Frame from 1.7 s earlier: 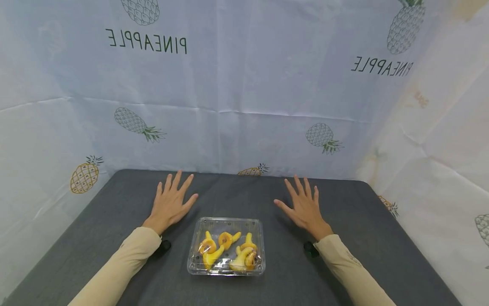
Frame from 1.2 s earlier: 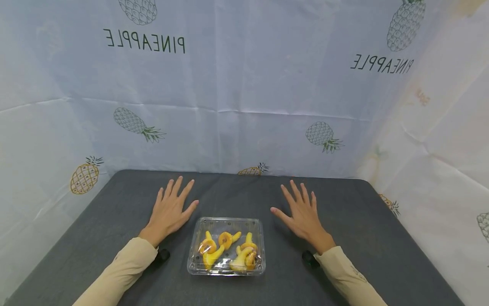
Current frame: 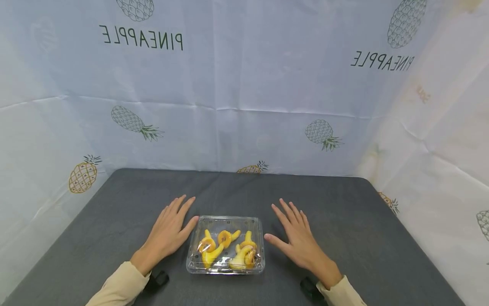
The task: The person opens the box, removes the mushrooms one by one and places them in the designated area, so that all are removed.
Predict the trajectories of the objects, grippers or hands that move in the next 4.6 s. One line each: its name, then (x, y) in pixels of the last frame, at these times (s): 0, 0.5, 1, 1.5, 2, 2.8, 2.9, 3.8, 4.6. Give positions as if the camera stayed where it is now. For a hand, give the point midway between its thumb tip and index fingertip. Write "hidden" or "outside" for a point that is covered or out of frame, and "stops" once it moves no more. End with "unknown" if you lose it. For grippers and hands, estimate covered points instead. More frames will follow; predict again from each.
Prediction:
left hand: (193, 210) (193, 217) (193, 230) (190, 251) (189, 254) (186, 264) (186, 265) (186, 265) (188, 238)
right hand: (269, 221) (263, 235) (260, 246) (258, 249) (258, 248) stops

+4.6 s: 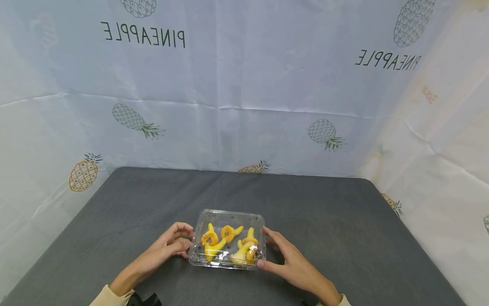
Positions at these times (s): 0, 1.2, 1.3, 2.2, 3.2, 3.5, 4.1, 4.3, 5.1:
left hand: (189, 238) (205, 242) (205, 241) (205, 242) (204, 242) (204, 243) (204, 242) (205, 243) (200, 239)
right hand: (260, 246) (263, 259) (262, 260) (262, 267) (261, 268) (262, 267) (264, 246) (261, 246) (257, 249)

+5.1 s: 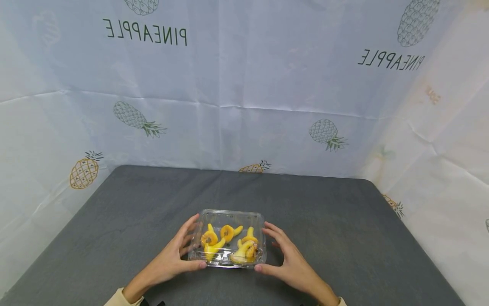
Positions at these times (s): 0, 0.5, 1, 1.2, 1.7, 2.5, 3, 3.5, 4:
clear plastic clamshell box: (228, 239) (228, 238) (228, 238) (228, 236) (229, 230) (229, 224) (229, 226) hidden hidden
right hand: (258, 248) (262, 239) (265, 226) (265, 223) (263, 214) (259, 212) (259, 214) (253, 216) (239, 226)

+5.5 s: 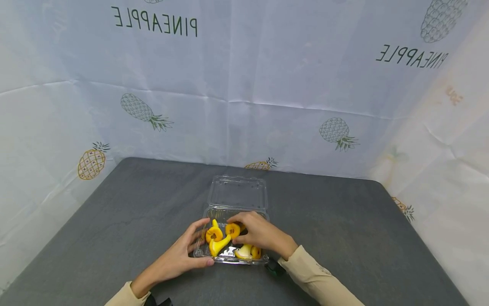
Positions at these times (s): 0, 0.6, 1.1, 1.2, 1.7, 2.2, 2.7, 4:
yellow chanterelle mushroom: (235, 230) (242, 224) (252, 222) (254, 221) (268, 212) (282, 203) (290, 203) (301, 209)
right hand: (227, 235) (234, 229) (243, 225) (245, 224) (260, 215) (275, 206) (285, 204) (296, 211)

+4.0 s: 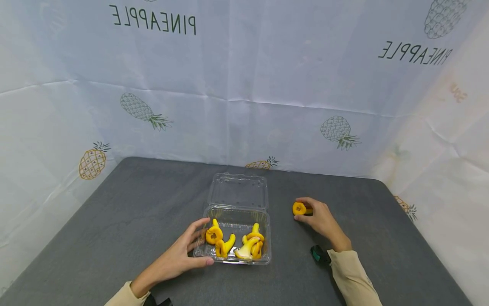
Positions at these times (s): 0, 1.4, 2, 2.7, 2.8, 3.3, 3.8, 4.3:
right hand: (297, 211) (296, 205) (281, 209) (259, 225) (257, 226) (247, 238) (241, 250) (242, 251)

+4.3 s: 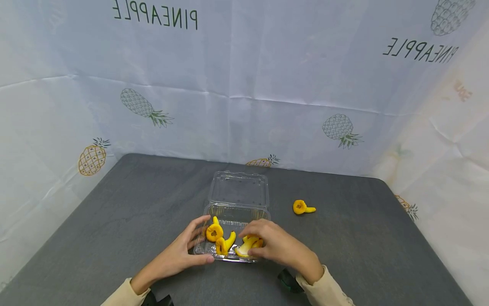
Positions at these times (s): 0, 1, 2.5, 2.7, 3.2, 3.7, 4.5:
yellow chanterelle mushroom with pale underside: (245, 248) (241, 248) (234, 242) (233, 243) (233, 238) (230, 241) (236, 244)
right hand: (242, 250) (238, 251) (229, 243) (229, 242) (230, 237) (228, 238) (226, 245)

